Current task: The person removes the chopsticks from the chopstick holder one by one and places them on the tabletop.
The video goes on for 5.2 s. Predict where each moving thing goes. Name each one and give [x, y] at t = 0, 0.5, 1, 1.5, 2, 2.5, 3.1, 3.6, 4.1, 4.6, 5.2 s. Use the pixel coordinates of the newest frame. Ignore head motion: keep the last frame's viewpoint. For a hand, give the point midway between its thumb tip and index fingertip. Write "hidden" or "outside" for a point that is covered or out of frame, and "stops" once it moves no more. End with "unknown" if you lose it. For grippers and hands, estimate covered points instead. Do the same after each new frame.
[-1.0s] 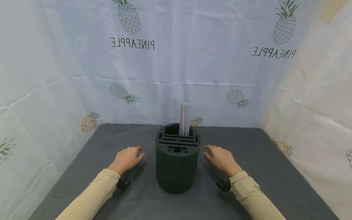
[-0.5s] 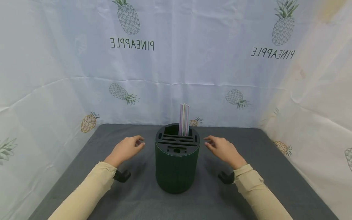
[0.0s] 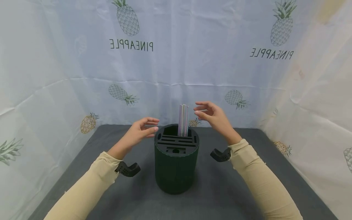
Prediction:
light blue chopstick: hidden hidden hidden [188, 122] [198, 106] [222, 106] [210, 156] [209, 163] [208, 164] stops
left hand: [157, 126] [159, 134] stops
right hand: [196, 109] [188, 117] [187, 120] [188, 119] [203, 90] [232, 81] [209, 134] [207, 144] [206, 148] [205, 149] [206, 144]

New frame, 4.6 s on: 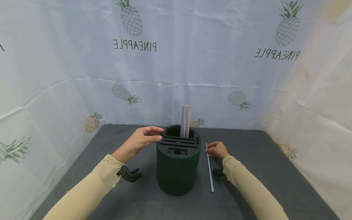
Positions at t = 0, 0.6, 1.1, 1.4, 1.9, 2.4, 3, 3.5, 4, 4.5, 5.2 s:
pink chopstick: hidden hidden hidden hidden [189, 122] [191, 122] [218, 96] [229, 124] [222, 153] [219, 161] [216, 166]
right hand: [207, 151] [209, 145] [206, 110] [195, 115] [188, 122] [191, 118] [229, 79] [236, 104] [223, 134] [217, 143] [212, 151]

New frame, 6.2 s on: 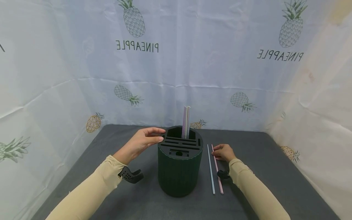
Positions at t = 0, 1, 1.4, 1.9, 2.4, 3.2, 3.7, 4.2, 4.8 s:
light blue chopstick: hidden hidden hidden [189, 122] [191, 123] [233, 98] [232, 139] [228, 159] [225, 167]
right hand: [214, 153] [220, 117] [200, 113] [188, 122] [191, 116] [244, 78] [235, 119] [227, 139] [222, 149]

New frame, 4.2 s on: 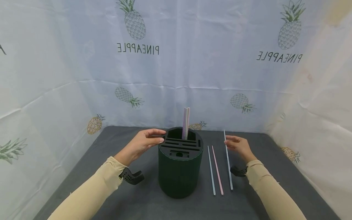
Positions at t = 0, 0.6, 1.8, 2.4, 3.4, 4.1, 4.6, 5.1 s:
light blue chopstick: [228, 159] [225, 168] [223, 170] stops
pink chopstick: hidden hidden hidden hidden [188, 123] [188, 123] [196, 112] [224, 98]
right hand: [227, 140] [222, 150] [219, 155] [220, 135] [189, 121] [188, 121] [200, 101] [238, 77]

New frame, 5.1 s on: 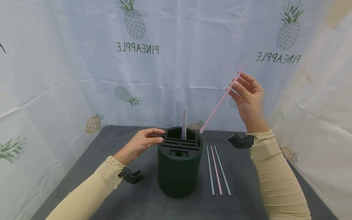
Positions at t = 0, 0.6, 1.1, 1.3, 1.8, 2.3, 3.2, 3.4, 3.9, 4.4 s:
pink chopstick: [223, 98] [229, 126] [232, 156] [232, 164] [229, 169] [228, 170] stops
right hand: [237, 77] [234, 106] [230, 137] [229, 144] [225, 152] [223, 154] [221, 156] [222, 156] [224, 151] [218, 116]

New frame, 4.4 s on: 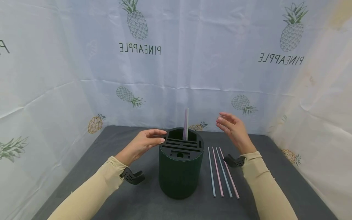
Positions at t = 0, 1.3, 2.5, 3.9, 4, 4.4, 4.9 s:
pale green chopstick: [188, 124] [188, 124] [236, 104] [236, 170] stops
right hand: [220, 117] [187, 125] [248, 86] [231, 153] [230, 154] [228, 157] [228, 157]

